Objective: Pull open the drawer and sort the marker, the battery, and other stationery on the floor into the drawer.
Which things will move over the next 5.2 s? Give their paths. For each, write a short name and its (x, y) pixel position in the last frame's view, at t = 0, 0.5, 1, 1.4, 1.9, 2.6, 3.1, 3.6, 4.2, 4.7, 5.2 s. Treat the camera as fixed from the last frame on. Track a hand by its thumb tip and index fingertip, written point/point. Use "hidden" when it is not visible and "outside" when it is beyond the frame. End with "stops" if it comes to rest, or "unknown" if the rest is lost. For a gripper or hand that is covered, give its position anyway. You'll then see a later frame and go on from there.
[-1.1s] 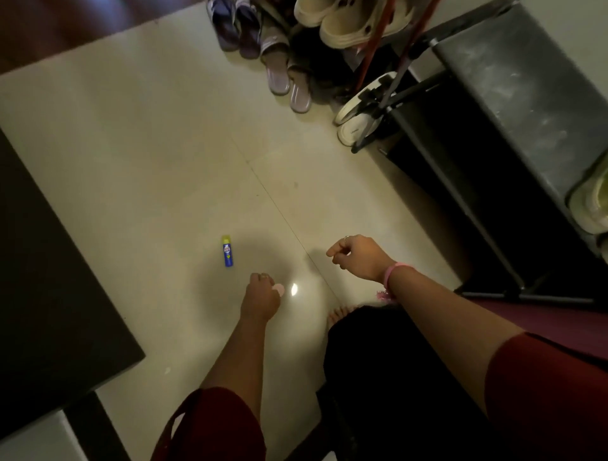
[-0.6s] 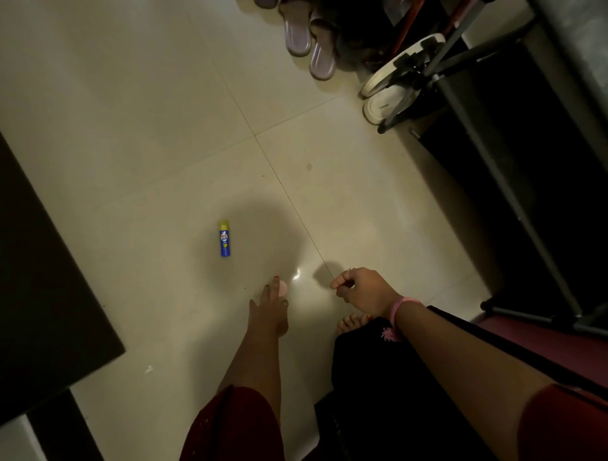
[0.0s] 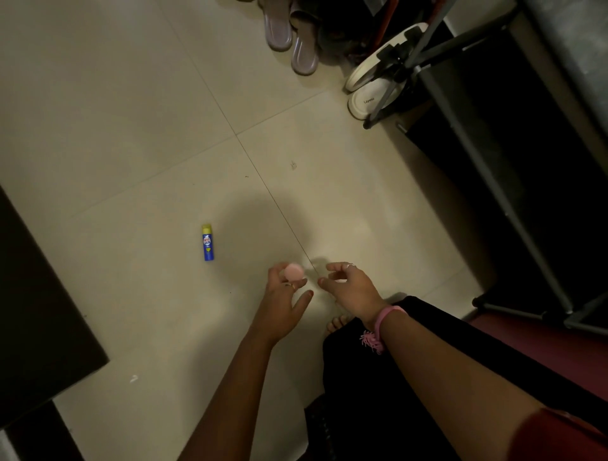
small round pink container: (294, 273) (327, 256) (323, 283) (318, 283) (364, 285) hidden hidden outside outside outside outside
blue glue stick with yellow cap: (207, 242) (207, 242) (207, 242) (224, 250) (269, 288) outside hidden outside outside outside outside
left hand: (307, 290)/(303, 280) (262, 276)/(260, 263) (241, 257)/(221, 247) (240, 269)/(228, 274) (264, 299)/(265, 305) outside outside outside outside outside outside
right hand: (319, 280)/(324, 270) (334, 244)/(328, 245) (330, 271)/(326, 272) (324, 271)/(319, 272) (375, 268)/(362, 266) outside outside outside outside outside outside

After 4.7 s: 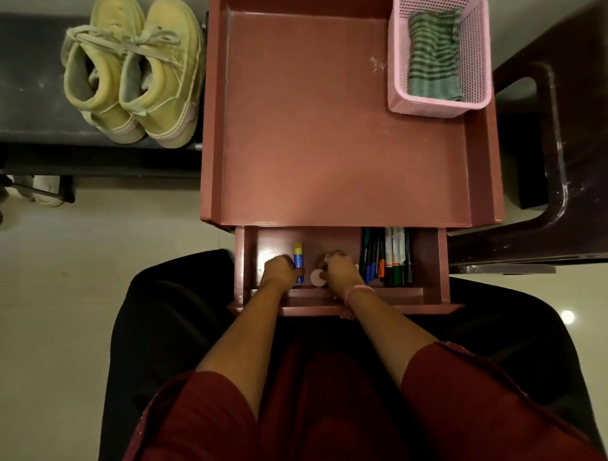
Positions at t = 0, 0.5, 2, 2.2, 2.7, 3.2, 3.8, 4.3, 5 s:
blue glue stick with yellow cap: (298, 263) (301, 266) (308, 294) (308, 294) (308, 294) (308, 294) hidden hidden hidden
reddish-brown drawer with metal knob: (342, 274) (342, 274) (345, 273) (346, 279) (345, 270) (346, 255) (337, 231) stops
left hand: (302, 269)/(293, 271) (305, 273)/(295, 269) (244, 268)/(238, 270) (244, 286)/(247, 282) (244, 281)/(257, 274) (231, 228)/(258, 232) (256, 209)/(260, 225) (256, 208)/(259, 222) (257, 228)/(257, 225)
right hand: (325, 272)/(322, 268) (351, 257)/(340, 261) (425, 310)/(417, 309) (422, 309)/(411, 307) (427, 295)/(408, 300) (431, 230)/(413, 245) (407, 213)/(400, 228) (404, 215)/(400, 223) (405, 232)/(401, 229)

